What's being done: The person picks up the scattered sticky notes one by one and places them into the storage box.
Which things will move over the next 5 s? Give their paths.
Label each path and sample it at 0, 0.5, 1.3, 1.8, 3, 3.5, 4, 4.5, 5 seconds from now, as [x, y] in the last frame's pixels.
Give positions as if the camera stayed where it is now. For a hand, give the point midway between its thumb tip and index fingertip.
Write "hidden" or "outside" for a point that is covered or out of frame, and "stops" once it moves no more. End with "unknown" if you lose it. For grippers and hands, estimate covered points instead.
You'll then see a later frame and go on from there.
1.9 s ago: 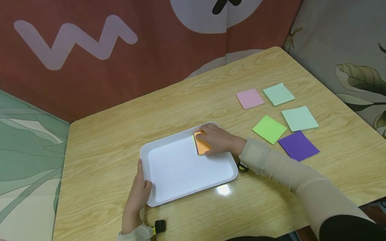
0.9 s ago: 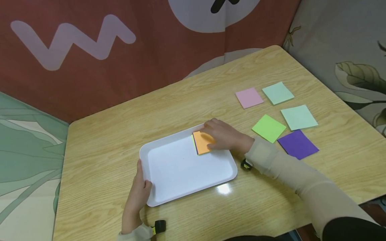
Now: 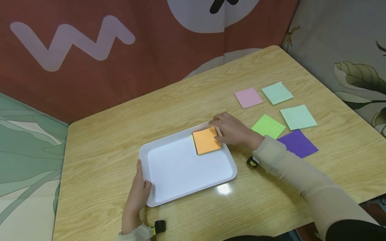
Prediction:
right hand: [214, 131] [220, 128] [231, 123] [235, 121] [246, 121] [251, 119] [260, 119] [266, 119] [273, 118]

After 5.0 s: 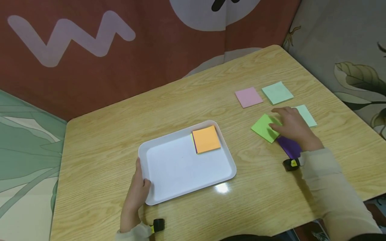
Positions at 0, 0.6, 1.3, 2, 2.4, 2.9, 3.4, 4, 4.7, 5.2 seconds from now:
mint green sticky note pad: [302, 116] [302, 116] [302, 116] [302, 116] [302, 116] [296, 117] [295, 117] [293, 116] [289, 115] [284, 114]
right hand: [273, 118] [281, 119] [287, 120] [294, 119] [295, 119] [295, 118] [296, 118] [294, 117] [290, 118] [286, 117]

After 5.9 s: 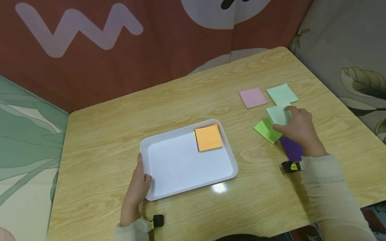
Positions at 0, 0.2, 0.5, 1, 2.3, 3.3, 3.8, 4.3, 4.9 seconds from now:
mint green sticky note pad: [282, 116] [281, 115] [279, 115] [276, 114] [266, 114] [258, 115] [255, 116] [251, 116] [247, 118]
right hand: [284, 118] [282, 117] [280, 117] [278, 116] [267, 117] [259, 119] [256, 120] [253, 120] [250, 121]

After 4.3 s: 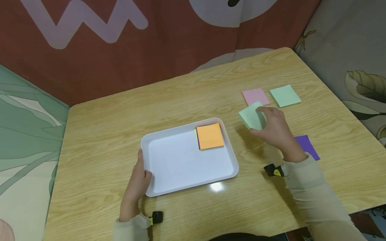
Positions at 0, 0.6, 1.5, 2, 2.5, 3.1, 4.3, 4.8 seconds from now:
mint green sticky note pad: [255, 116] [251, 118] [242, 120] [239, 120] [234, 122] [228, 125] [219, 129] [215, 132]
right hand: [256, 120] [253, 121] [244, 123] [241, 125] [236, 126] [231, 129] [223, 134] [219, 138]

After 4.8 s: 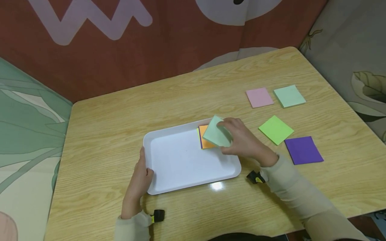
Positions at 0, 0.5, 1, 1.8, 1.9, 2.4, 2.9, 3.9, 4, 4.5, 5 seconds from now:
mint green sticky note pad: [218, 132] [215, 135] [213, 137] [212, 138] [212, 138] [211, 139] [211, 139] [211, 136] stops
right hand: [222, 137] [219, 139] [216, 141] [214, 143] [214, 143] [213, 145] [212, 144] [215, 141] stops

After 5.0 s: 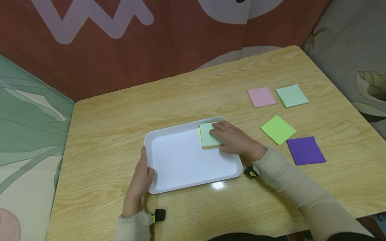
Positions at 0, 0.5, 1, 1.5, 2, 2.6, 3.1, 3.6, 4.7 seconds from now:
right hand: [217, 139] [218, 139] [226, 134] [236, 133] [249, 133] [266, 131] [275, 131] [276, 131] [266, 132]

